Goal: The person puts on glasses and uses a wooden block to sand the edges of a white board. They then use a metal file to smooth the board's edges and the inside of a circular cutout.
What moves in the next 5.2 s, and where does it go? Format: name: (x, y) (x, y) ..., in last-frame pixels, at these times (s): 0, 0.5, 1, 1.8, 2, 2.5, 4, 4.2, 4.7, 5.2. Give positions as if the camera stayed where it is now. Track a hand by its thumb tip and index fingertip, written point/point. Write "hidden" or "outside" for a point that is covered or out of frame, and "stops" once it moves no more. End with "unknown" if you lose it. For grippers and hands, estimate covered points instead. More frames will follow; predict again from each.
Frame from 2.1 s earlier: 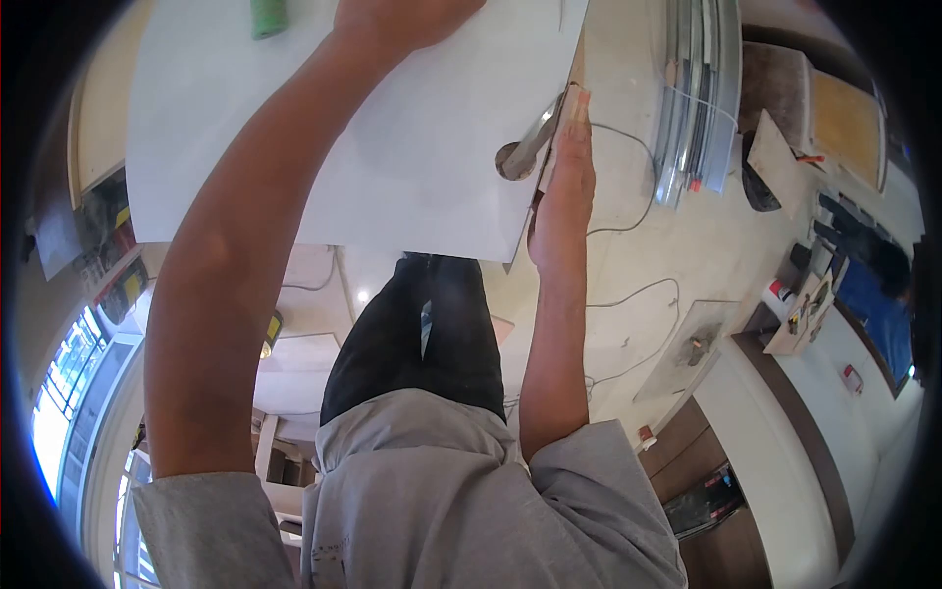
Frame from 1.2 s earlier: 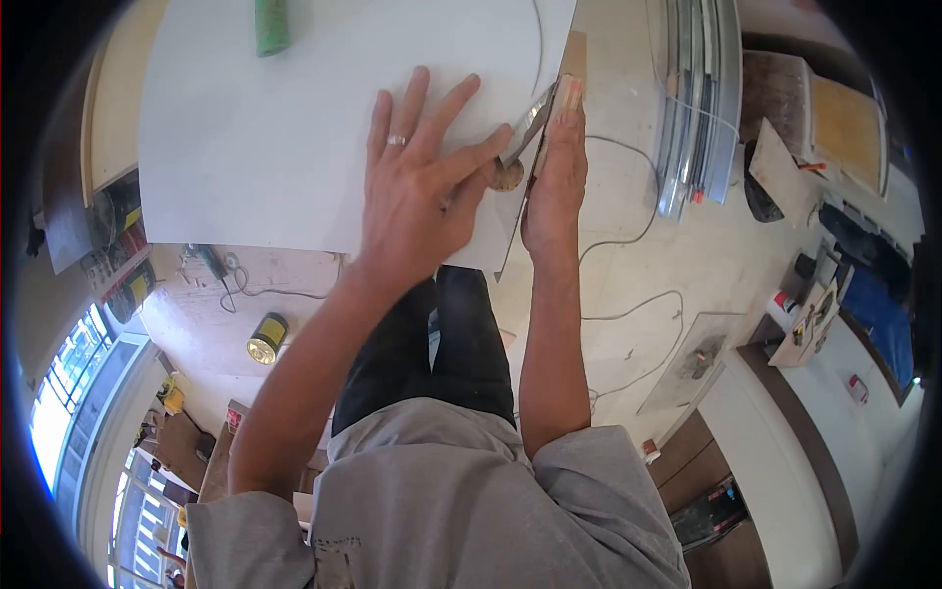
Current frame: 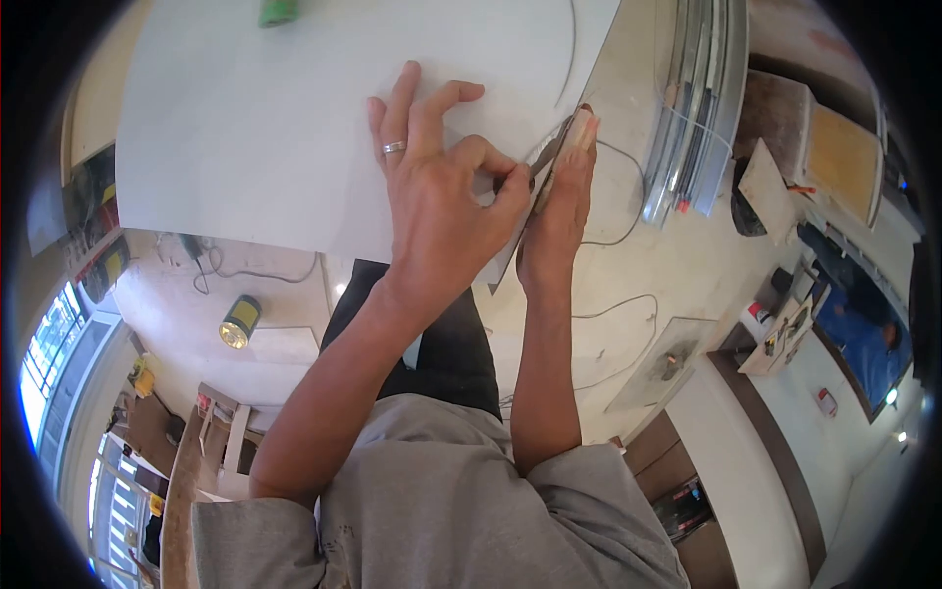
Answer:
wooden block with metal blade: (570, 144) (563, 156) (562, 155) (552, 181) (542, 198) (542, 190) (513, 245) (504, 257) (491, 278) (417, 349)
left hand: (511, 172)/(498, 179) (505, 179)/(490, 189) (501, 179)/(487, 190) (488, 206)/(471, 217) (485, 208)/(469, 222) (391, 282)/(445, 195) (373, 254)/(442, 202) unknown
right hand: (588, 146)/(585, 109) (581, 168)/(576, 129) (580, 167)/(573, 126) (560, 196)/(563, 150) (547, 216)/(540, 177) (560, 199)/(565, 154) (520, 254)/(540, 206) (515, 265)/(535, 214) (497, 289)/(512, 240) (426, 360)/(437, 321)

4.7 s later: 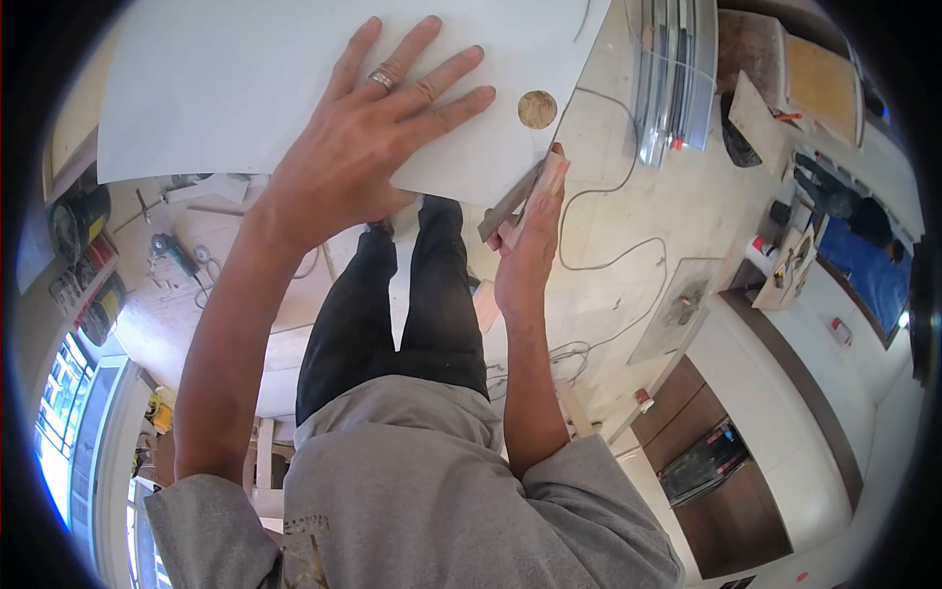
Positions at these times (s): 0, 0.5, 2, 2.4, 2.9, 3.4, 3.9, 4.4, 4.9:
wooden block with metal blade: (540, 188) (460, 293) (591, 54) (652, 62) (558, 251) (510, 258) (562, 228) (560, 181) (568, 185)
left hand: (438, 193)/(488, 98) (405, 173)/(494, 98) (151, 72)/(105, 94) (144, 95)/(100, 102) (635, 341)/(650, 260) outside/(678, 578) outside outside outside
right hand: (555, 190)/(551, 153) (474, 299)/(474, 262) (601, 63)/(618, 42) (673, 62)/(664, 43) (573, 241)/(557, 233) (526, 250)/(520, 242) (577, 203)/(559, 207) (558, 147)/(545, 163) (556, 142)/(546, 166)

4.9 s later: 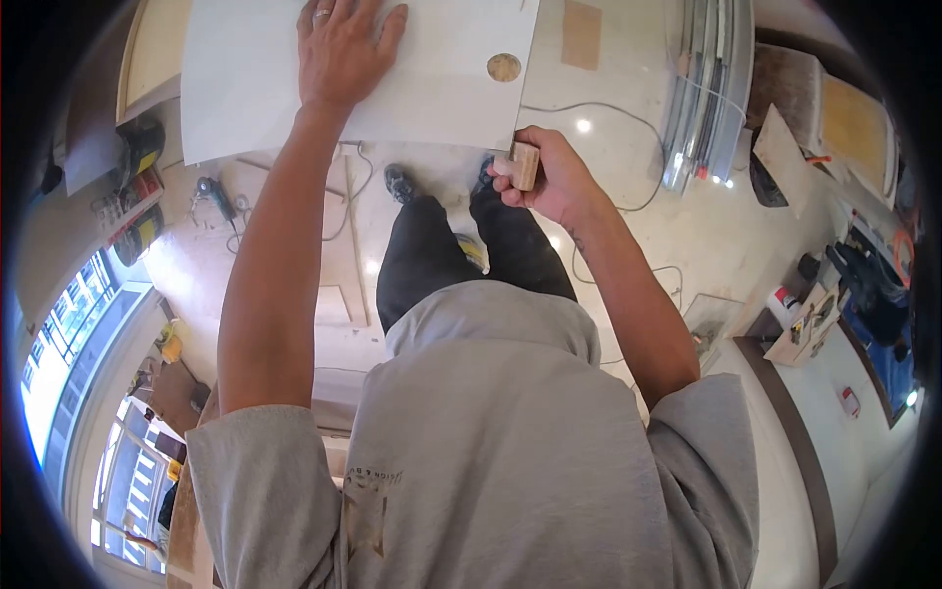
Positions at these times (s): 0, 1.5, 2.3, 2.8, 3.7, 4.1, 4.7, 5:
wooden block with metal blade: (523, 165) (519, 165) (516, 164) (523, 159) (630, 140) (701, 210) (693, 226) (753, 191)
left hand: (397, 11)/outside (511, 125)/(515, 111) (531, 112)/(505, 107) (540, 105)/(517, 98) (563, 85)/(547, 79) (600, 65)/(582, 61) (555, 101)/(526, 94) (540, 118)/(507, 103)
right hand: (514, 129)/(505, 148) (523, 119)/(495, 140) (519, 134)/(503, 141) (525, 129)/(514, 139) (653, 115)/(629, 114) (719, 205)/(699, 182) (710, 219)/(698, 200) (764, 182)/(753, 170)

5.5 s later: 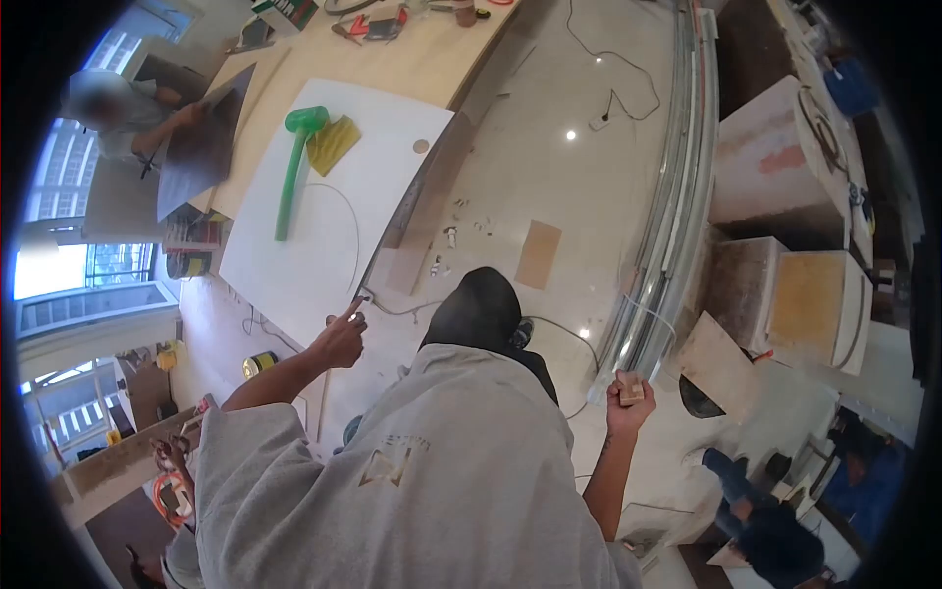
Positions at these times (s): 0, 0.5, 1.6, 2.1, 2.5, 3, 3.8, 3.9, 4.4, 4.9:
wooden block with metal blade: (630, 389) (563, 229) (469, 147) (467, 137) (465, 136) (467, 127) (470, 137) stops
left hand: (359, 349)/(352, 345) (427, 132)/(422, 114) (451, 123)/(437, 91) (450, 125)/(441, 92) (450, 122)/(438, 91) stops
right hand: (647, 380)/(634, 370) (573, 211)/(557, 209) (467, 123)/(461, 131) (463, 114)/(462, 125) (461, 112)/(460, 123) (466, 105)/(462, 115) (468, 114)/(463, 124) stops

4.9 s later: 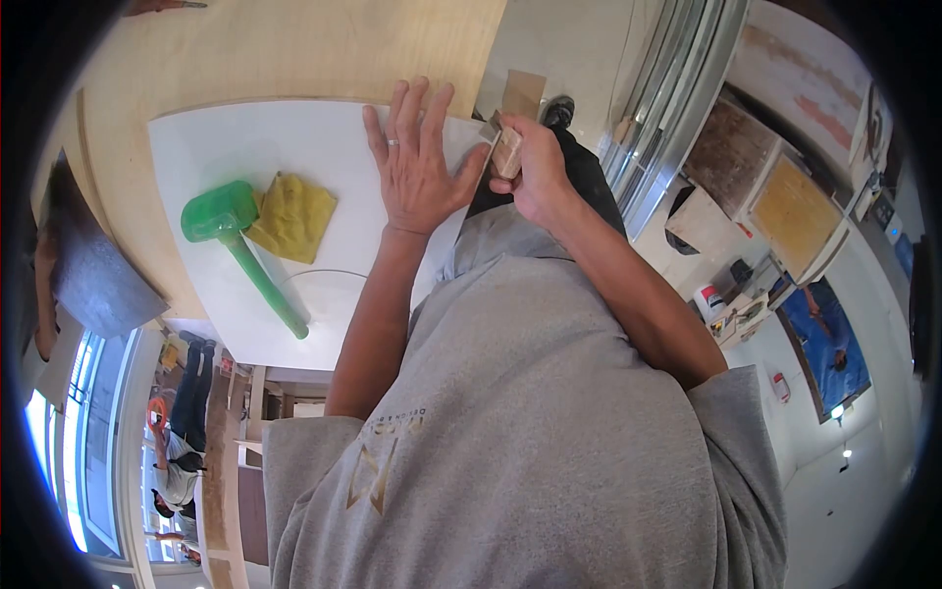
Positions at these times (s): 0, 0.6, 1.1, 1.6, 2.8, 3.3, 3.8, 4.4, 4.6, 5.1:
wooden block with metal blade: (505, 150) (519, 161) (587, 64) (274, 73) (279, 82) stops
metal file with black and yellow handle: hidden hidden hidden hidden hidden (836, 201) (659, 162) (575, 145) (573, 160) (517, 143)
left hand: (484, 146)/(444, 86) (484, 146)/(442, 87) (478, 148)/(443, 90) (334, 231)/(305, 221) (394, 169)/(349, 160) (413, 171)/(387, 159) (469, 160)/(471, 142) (476, 152)/(472, 149) stops
right hand: (505, 113)/(498, 128) (513, 122)/(514, 142) (590, 22)/(574, 12) (265, 72)/(267, 37) unknown

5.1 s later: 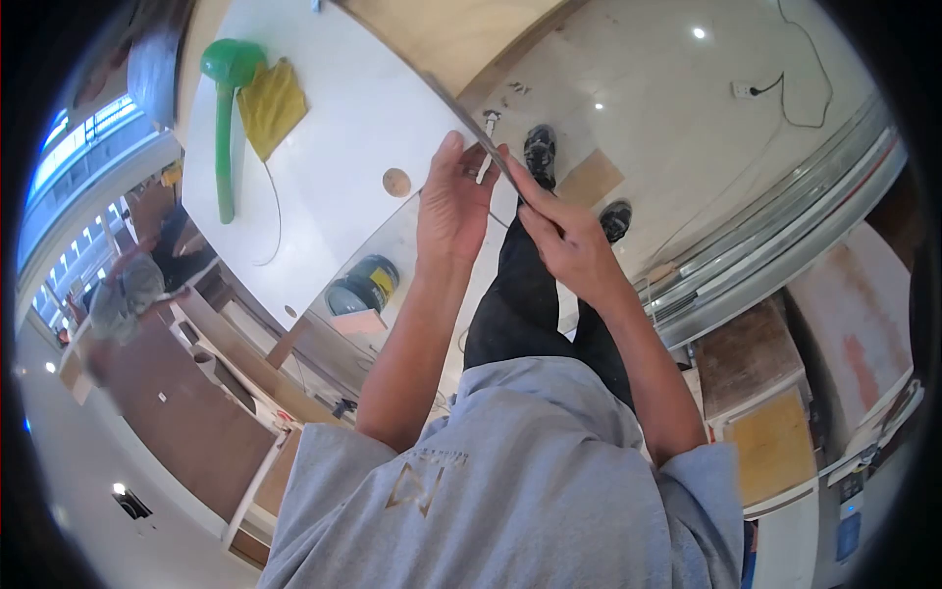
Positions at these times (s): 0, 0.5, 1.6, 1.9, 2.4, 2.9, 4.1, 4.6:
metal file with black and yellow handle: (493, 152) (522, 181) (513, 175) (498, 141) (505, 157) (500, 152) (494, 147) (490, 164)
right hand: (524, 211)/(510, 161) (558, 240)/(545, 196) (540, 215)/(524, 175) (526, 186)/(514, 139) (528, 202)/(519, 152) (529, 203)/(515, 153) (518, 182)/(501, 147) (517, 203)/(500, 164)

